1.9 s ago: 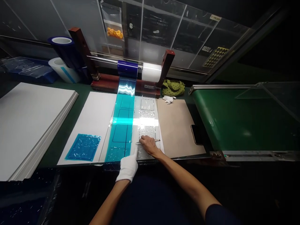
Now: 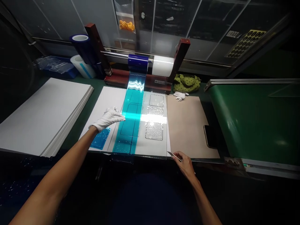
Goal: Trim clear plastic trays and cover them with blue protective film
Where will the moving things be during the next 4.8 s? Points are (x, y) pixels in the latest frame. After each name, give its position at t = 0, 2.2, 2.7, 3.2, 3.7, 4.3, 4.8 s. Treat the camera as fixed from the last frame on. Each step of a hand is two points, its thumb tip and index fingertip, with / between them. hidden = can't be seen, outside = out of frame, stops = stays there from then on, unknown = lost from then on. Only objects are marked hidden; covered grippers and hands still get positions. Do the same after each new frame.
slim metal craft knife: (175, 156) (178, 138) (169, 139) (177, 133) (170, 125) (170, 121) (148, 132)
clear plastic tray: (154, 131) (154, 131) (154, 130) (155, 132) (130, 100) (133, 107) (131, 116)
clear plastic tray: (127, 117) (130, 126) stops
left hand: (127, 119)/(124, 120) (146, 133)/(142, 130) (149, 136)/(148, 132) (147, 132)/(147, 130) (132, 100)/(128, 102) (132, 101)/(128, 96) (112, 132)/(112, 131)
right hand: (174, 156)/(173, 156) (172, 135)/(171, 136) (165, 139)/(166, 141) (176, 132)/(175, 135) (169, 124)/(168, 127) (168, 120)/(167, 121) (151, 132)/(146, 132)

